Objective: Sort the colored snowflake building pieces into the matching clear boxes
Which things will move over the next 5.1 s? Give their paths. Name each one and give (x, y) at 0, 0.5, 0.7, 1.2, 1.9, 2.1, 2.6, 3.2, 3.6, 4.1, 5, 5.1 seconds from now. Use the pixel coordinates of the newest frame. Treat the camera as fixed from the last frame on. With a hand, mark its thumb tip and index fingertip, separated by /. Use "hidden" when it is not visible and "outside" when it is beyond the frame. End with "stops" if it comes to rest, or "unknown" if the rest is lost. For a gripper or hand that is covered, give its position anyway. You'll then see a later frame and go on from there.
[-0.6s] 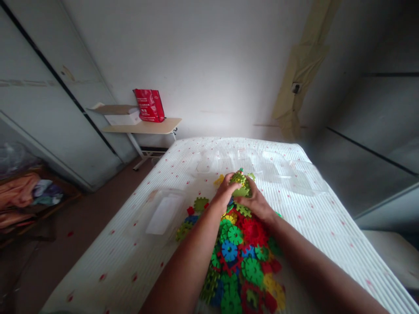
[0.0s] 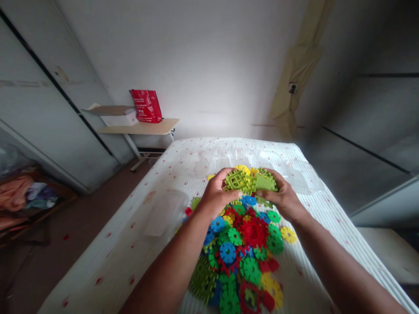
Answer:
pile of colorful snowflake building pieces: (241, 235) (242, 238) (240, 240) (237, 237) (237, 244) (236, 245) (238, 241) (239, 238) (241, 242) (244, 246) stops
left hand: (243, 193)/(240, 175) (243, 227)/(252, 210) (246, 235)/(259, 226) (270, 281)/(279, 276) (227, 219)/(218, 203) (231, 221)/(225, 203) (237, 218)/(239, 199) (241, 201)/(238, 184) (252, 202)/(251, 188) (250, 204)/(259, 192) (220, 271)/(224, 240) outside/(210, 247)
right hand: (258, 191)/(259, 172) (263, 182)/(257, 185) (257, 189)/(254, 185) (264, 202)/(263, 196) (275, 265)/(274, 230) (260, 255)/(261, 220) (243, 228)/(246, 200) (244, 204)/(245, 187) (258, 205)/(256, 188) (265, 205)/(260, 191) (285, 240)/(283, 213) (292, 289)/(291, 235)

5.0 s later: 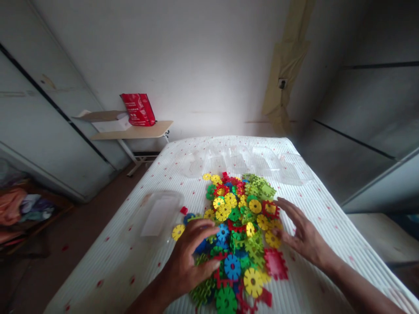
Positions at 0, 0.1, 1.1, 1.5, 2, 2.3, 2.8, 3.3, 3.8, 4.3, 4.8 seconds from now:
pile of colorful snowflake building pieces: (236, 237) (236, 237) (232, 217) (231, 216) (235, 222) (241, 228) (237, 230) (232, 234) (234, 235) (233, 234) (238, 232)
left hand: (215, 262)/(218, 233) outside/(206, 242) (232, 223)/(231, 201) (252, 220)/(251, 191) (260, 236)/(265, 224) (214, 192)/(208, 188) (223, 189)/(217, 187) unknown
right hand: (276, 229)/(274, 204) (284, 273)/(281, 224) (237, 225)/(236, 191) (258, 206)/(253, 193) (267, 204)/(265, 196) (270, 199)/(271, 186) (238, 203)/(243, 185) (231, 196)/(233, 189) (248, 201)/(243, 192) (275, 208)/(267, 189) (247, 185)/(248, 177)

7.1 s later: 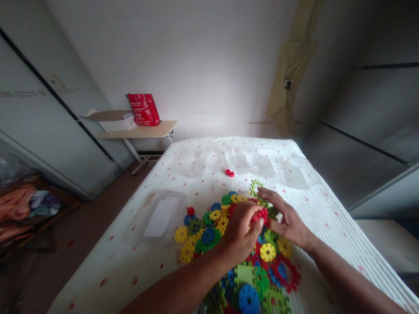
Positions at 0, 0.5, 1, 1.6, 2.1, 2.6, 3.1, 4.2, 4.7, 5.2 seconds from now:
pile of colorful snowflake building pieces: (241, 244) (241, 244) (243, 249) (239, 232) (240, 226) (241, 230) (240, 229) (240, 232) stops
left hand: (261, 220)/(266, 209) (274, 260)/(278, 247) outside/(235, 266) (233, 246)/(238, 220) (275, 229)/(261, 197) (210, 248)/(209, 226) (232, 277)/(223, 232) (224, 238)/(233, 226) (242, 266)/(246, 245) (220, 213)/(214, 197)
right hand: (264, 218)/(258, 194) (283, 229)/(275, 210) outside/(288, 251) (247, 241)/(249, 212) (269, 221)/(263, 202) (294, 227)/(296, 209) (266, 238)/(268, 209) (261, 194)/(258, 190) (267, 258)/(258, 245) (267, 213)/(266, 197)

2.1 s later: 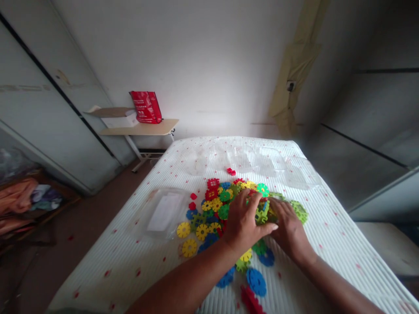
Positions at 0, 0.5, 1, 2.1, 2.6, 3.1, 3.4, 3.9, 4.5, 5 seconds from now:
pile of colorful snowflake building pieces: (241, 222) (242, 227) (241, 226) (241, 229) (243, 229) (244, 231) (246, 231) (240, 239) (240, 235) (241, 232)
left hand: (276, 226)/(262, 195) (212, 244)/(211, 222) (232, 273)/(224, 229) (226, 234)/(234, 223) (243, 261)/(247, 241) (222, 210)/(216, 195) (225, 193)/(210, 184) (229, 197)/(232, 200) (223, 181)/(225, 182) (233, 181)/(235, 174)
right hand: (270, 219)/(264, 200) (294, 225)/(296, 208) (266, 235)/(268, 208) (263, 192)/(260, 189) (267, 254)/(259, 241) (268, 211)/(267, 196) (278, 207)/(276, 193) (248, 207)/(247, 190) (261, 179)/(257, 172) (258, 174)/(258, 173)

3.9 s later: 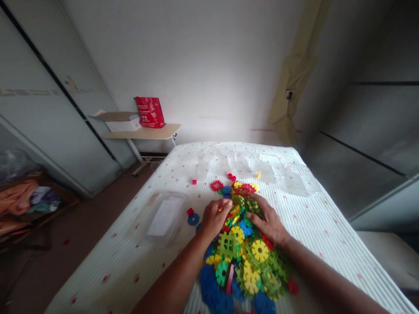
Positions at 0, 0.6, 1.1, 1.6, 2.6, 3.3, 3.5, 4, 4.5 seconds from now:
pile of colorful snowflake building pieces: (241, 244) (240, 241) (241, 238) (241, 239) (238, 242) (233, 246) (238, 249) stops
left hand: (230, 201)/(233, 205) (224, 186)/(226, 187) (234, 186)/(236, 179) (238, 187)/(238, 180) (241, 203)/(242, 195) (224, 223)/(233, 218) (204, 200)/(205, 197) (206, 201)/(204, 194) (201, 229)/(215, 220)
right hand: (248, 213)/(247, 195) (262, 185)/(258, 177) (258, 180)/(258, 179) (257, 181)/(259, 176) (240, 193)/(239, 200) (253, 240)/(247, 226) (263, 223)/(257, 214) (269, 217)/(262, 211) (274, 215)/(268, 209)

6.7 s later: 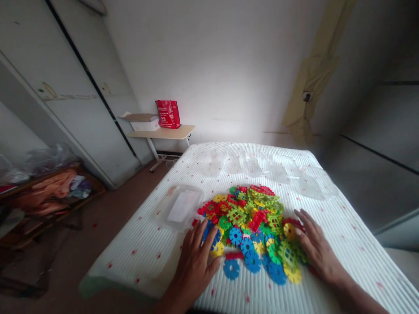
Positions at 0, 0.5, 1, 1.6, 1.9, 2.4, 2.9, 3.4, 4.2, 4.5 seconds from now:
clear plastic box: (276, 172) (276, 172) (276, 172) (276, 172) (276, 172) (281, 169) (281, 175) (280, 176) (286, 178) (286, 178)
left hand: (215, 253)/(216, 228) (222, 237)/(223, 214) (220, 179)/(221, 169) (229, 174)/(229, 171) (228, 179)/(226, 177) (230, 183)/(229, 174) (230, 182)/(228, 173) (228, 181)/(228, 170) (240, 224)/(247, 208) (250, 221)/(254, 215)
right hand: (299, 231)/(297, 212) (280, 216)/(277, 202) (262, 188)/(258, 185) (256, 173)/(254, 177) (252, 181)/(252, 182) (286, 174)/(280, 170) (282, 180)/(275, 177) (283, 184)/(276, 179) (313, 194)/(302, 181) (317, 194)/(306, 182)

